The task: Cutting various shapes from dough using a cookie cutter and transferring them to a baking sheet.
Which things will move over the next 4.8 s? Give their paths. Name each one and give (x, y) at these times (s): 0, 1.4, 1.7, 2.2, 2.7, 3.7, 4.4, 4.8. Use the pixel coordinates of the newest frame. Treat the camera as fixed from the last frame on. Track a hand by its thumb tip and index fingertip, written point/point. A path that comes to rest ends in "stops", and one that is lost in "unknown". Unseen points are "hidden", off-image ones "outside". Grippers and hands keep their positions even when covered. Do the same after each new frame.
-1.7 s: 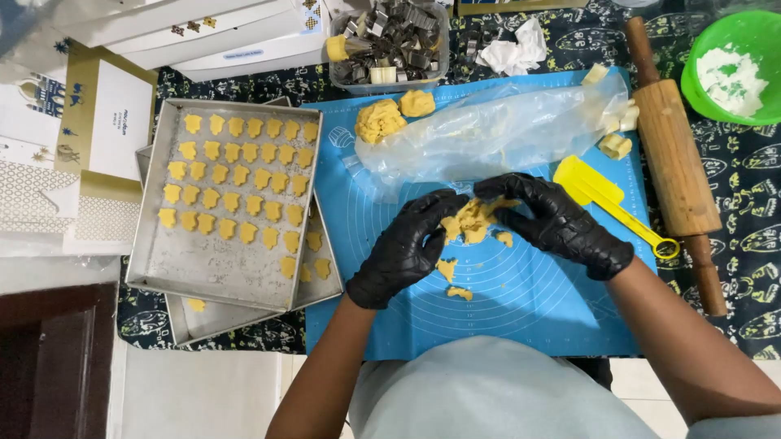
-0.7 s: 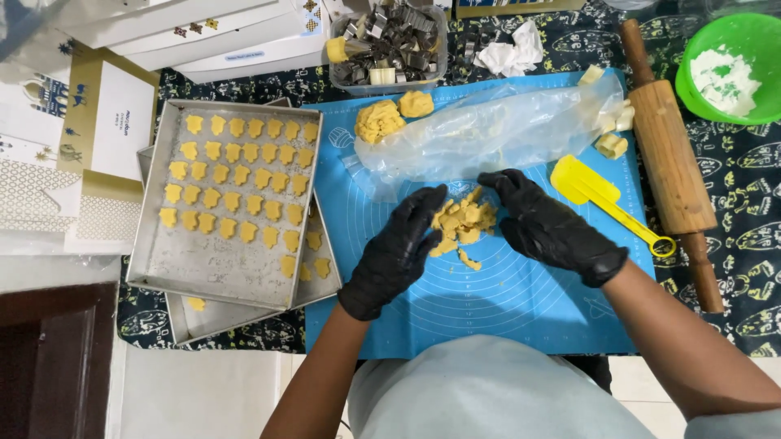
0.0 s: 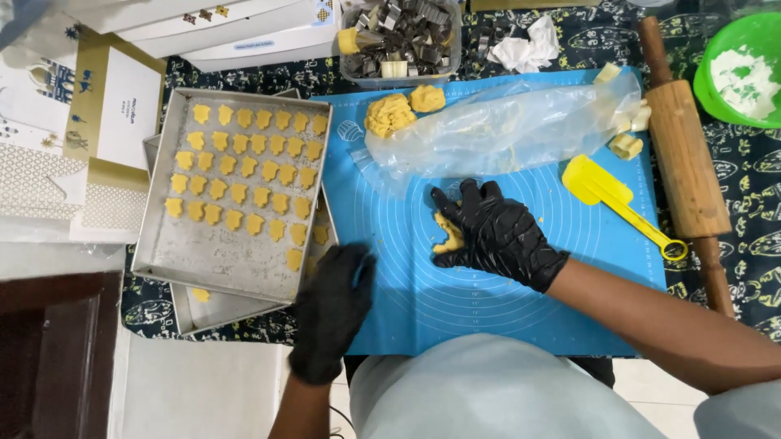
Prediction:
clump of dough scraps: (449, 233) (465, 221) (465, 221) (465, 221) (465, 221) (465, 221) (439, 222) (455, 216)
metal baking tray full of cookies: (234, 195) (212, 198) (208, 200) (207, 197) (207, 193) (211, 197) (229, 194) (229, 194)
metal baking tray with few cookies showing: (250, 305) (222, 314) (218, 318) (213, 315) (213, 312) (217, 313) (243, 310) (243, 310)
blue silicone baking mat: (488, 219) (478, 233) (479, 231) (481, 229) (480, 228) (481, 223) stops
left hand: (378, 261)/(373, 253) (272, 289)/(280, 305) (265, 291)/(273, 306) (263, 294)/(262, 300) (258, 290)/(266, 288) (269, 294)/(269, 295) (358, 297)/(386, 278) (412, 232)/(420, 217)
right hand: (432, 250)/(438, 184) (311, 250)/(312, 238) (314, 246)/(308, 236) (314, 251)/(291, 245) (314, 246)/(286, 249) (319, 224)/(308, 176) (432, 270)/(420, 225) (431, 228)/(455, 232)

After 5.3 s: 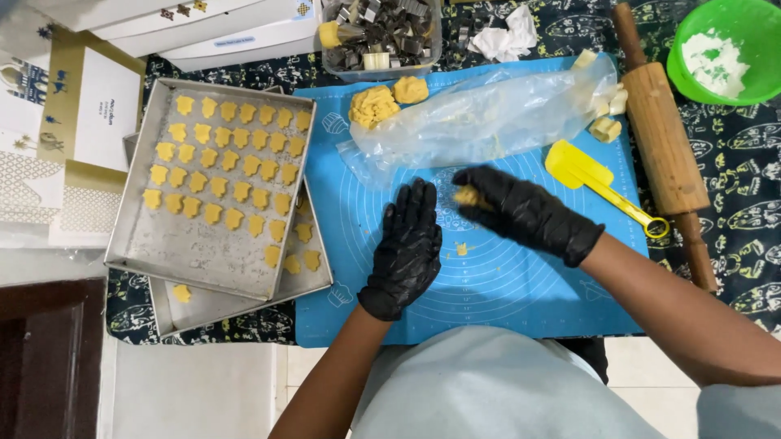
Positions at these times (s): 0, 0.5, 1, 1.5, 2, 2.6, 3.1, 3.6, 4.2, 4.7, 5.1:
yellow plastic spatula: (596, 182) (596, 182) (596, 182) (596, 182) (596, 182) (596, 182) (596, 182) (596, 182) (596, 182) (596, 182) (571, 173)
cream cookie cutter: (605, 129) (605, 129) (605, 129) (605, 129) (605, 129) (605, 129) (605, 129) (605, 129) (603, 127) (479, 198) (464, 193)
clump of dough scraps: (466, 195) (450, 201) (438, 228) (468, 183) (474, 206) (538, 159) (497, 167) (530, 173) (491, 164) stops
left hand: (434, 226)/(434, 189) (436, 231)/(422, 187) (419, 229)/(407, 188) (416, 230)/(406, 188) (415, 230)/(406, 185) (484, 252)/(470, 201) (479, 271)/(493, 229) (473, 239)/(486, 234) (441, 199)/(440, 173) (483, 201)/(489, 178) (468, 190)/(468, 171)
right hand: (452, 214)/(450, 178) (438, 226)/(433, 205) (432, 259)/(425, 230) (468, 199)/(458, 190) (475, 207)/(465, 185) (512, 152)/(512, 142) (494, 189)/(480, 177) (511, 156)/(498, 144) (595, 135)/(609, 114) (498, 220)/(493, 187) (571, 193)/(584, 155)

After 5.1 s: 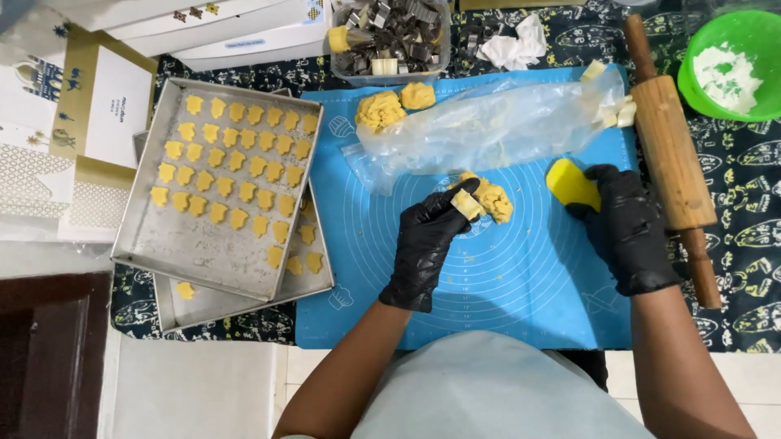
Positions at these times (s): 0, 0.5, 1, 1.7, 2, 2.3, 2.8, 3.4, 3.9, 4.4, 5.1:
yellow plastic spatula: (576, 187) (495, 219) (492, 216) (494, 213) (493, 213) (491, 212) (481, 208) (504, 193) (514, 196) (522, 200) (514, 198)
cream cookie cutter: (467, 205) (463, 196) (465, 193) (467, 191) (466, 192) (464, 192) (458, 192) (464, 221) (466, 213) (461, 201) (471, 200)
left hand: (471, 202)/(472, 182) (464, 198)/(461, 174) (469, 194)/(463, 172) (469, 193)/(460, 175) (467, 196)/(461, 176) (464, 198)/(457, 174) (459, 202)/(453, 175) (467, 224)/(480, 187) (483, 213)/(486, 184) (472, 205)/(467, 184) (481, 195)/(473, 186)
right hand: (576, 206)/(590, 169) (545, 223)/(528, 197) (520, 230)/(507, 204) (509, 227)/(504, 200) (503, 228)/(501, 202) (499, 229)/(499, 202) (489, 226)/(492, 200) (517, 209)/(526, 183) (510, 208)/(524, 183) (495, 218)/(511, 193) (496, 214)/(515, 182)

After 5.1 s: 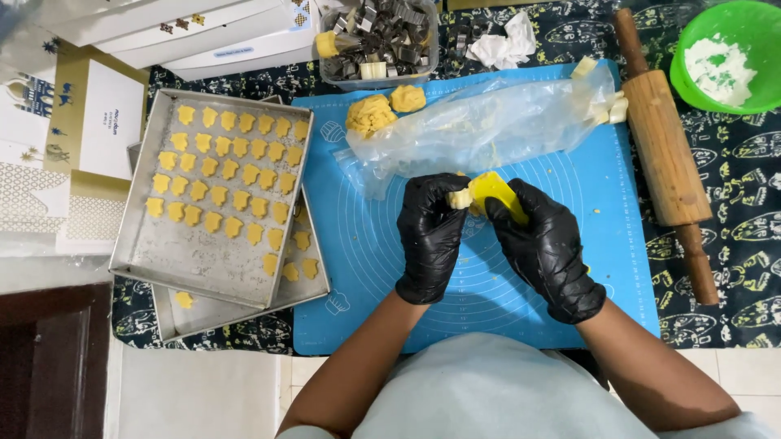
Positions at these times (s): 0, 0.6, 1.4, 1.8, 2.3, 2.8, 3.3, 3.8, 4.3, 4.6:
yellow plastic spatula: (500, 196) (501, 194) (513, 187) (513, 186) (504, 186) (525, 178) (519, 194) (495, 224) stops
cream cookie cutter: (459, 199) (453, 196) (474, 199) (476, 201) (472, 199) (470, 183) (473, 195) (475, 196) (475, 196) (469, 188)
left hand: (470, 194)/(461, 184) (464, 190)/(448, 179) (480, 208)/(472, 176) (480, 208)/(473, 174) (475, 204)/(468, 176) (478, 200)/(464, 163) (483, 205)/(474, 168) (478, 210)/(473, 175) (475, 206)/(475, 179) (468, 200)/(468, 179)
right hand: (488, 211)/(506, 179) (502, 221)/(509, 183) (504, 201)/(517, 172) (501, 196)/(520, 163) (490, 195)/(498, 165) (507, 189)/(517, 152) (496, 200)/(503, 179) (481, 230)/(494, 185) stops

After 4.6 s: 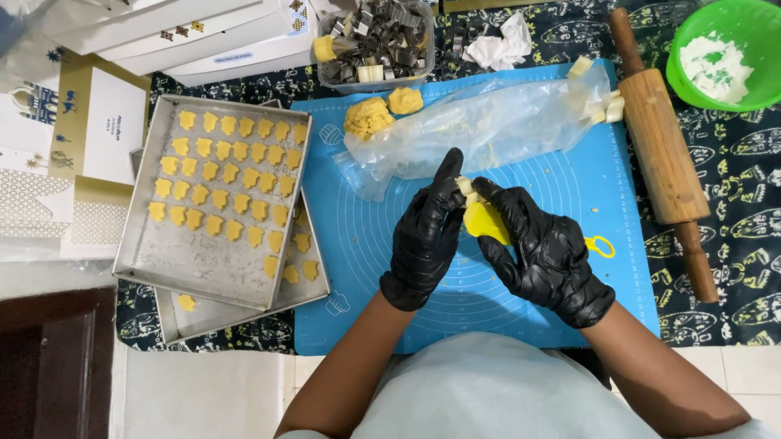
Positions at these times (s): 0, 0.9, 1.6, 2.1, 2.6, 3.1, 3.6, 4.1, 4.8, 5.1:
yellow plastic spatula: (487, 221) (502, 187) (510, 195) (486, 185) (479, 205) (486, 183) (506, 171) (517, 175) (499, 186) (503, 183)
cream cookie cutter: (465, 188) (475, 198) (465, 192) (467, 196) (461, 189) (462, 189) (461, 197) (455, 200) (459, 197) (462, 190)
left hand: (464, 200)/(463, 178) (483, 203)/(466, 176) (459, 198)/(459, 174) (462, 203)/(462, 181) (454, 197)/(453, 178) (456, 195)/(455, 174) (450, 186)/(452, 174) (445, 182)/(459, 171) (454, 188)/(457, 170) (456, 201)/(455, 181)
right hand: (479, 234)/(483, 184) (513, 189)/(491, 159) (497, 203)/(506, 180) (500, 194)/(494, 180) (487, 208)/(490, 196) (492, 187)/(489, 170) (502, 177)/(505, 161) (507, 180)/(519, 160) (471, 212)/(498, 166) (479, 202)/(505, 164)

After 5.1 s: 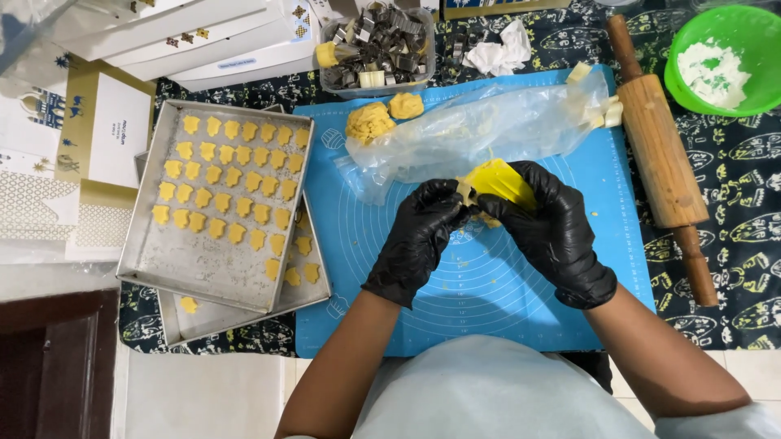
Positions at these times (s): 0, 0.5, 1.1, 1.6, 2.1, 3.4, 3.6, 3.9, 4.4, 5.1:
yellow plastic spatula: (504, 185) (505, 187) (505, 189) (505, 188) (506, 183) (494, 193) (507, 184) (522, 168) (516, 174) (514, 178)
left hand: (458, 203)/(457, 183) (465, 211)/(454, 188) (474, 206)/(463, 191) (473, 207)/(466, 190) (460, 198)/(457, 181) (454, 199)/(452, 188) (454, 195)/(453, 183) (449, 204)/(450, 191) (454, 197)/(454, 185) (445, 197)/(457, 187)
right hand: (480, 204)/(507, 166) (478, 201)/(506, 167) (474, 201)/(500, 169) (468, 205)/(493, 168) (468, 205)/(486, 168) (469, 209)/(484, 183) (468, 217)/(485, 184) (480, 187)/(500, 167) (469, 192)/(487, 181) (460, 200)/(479, 190)

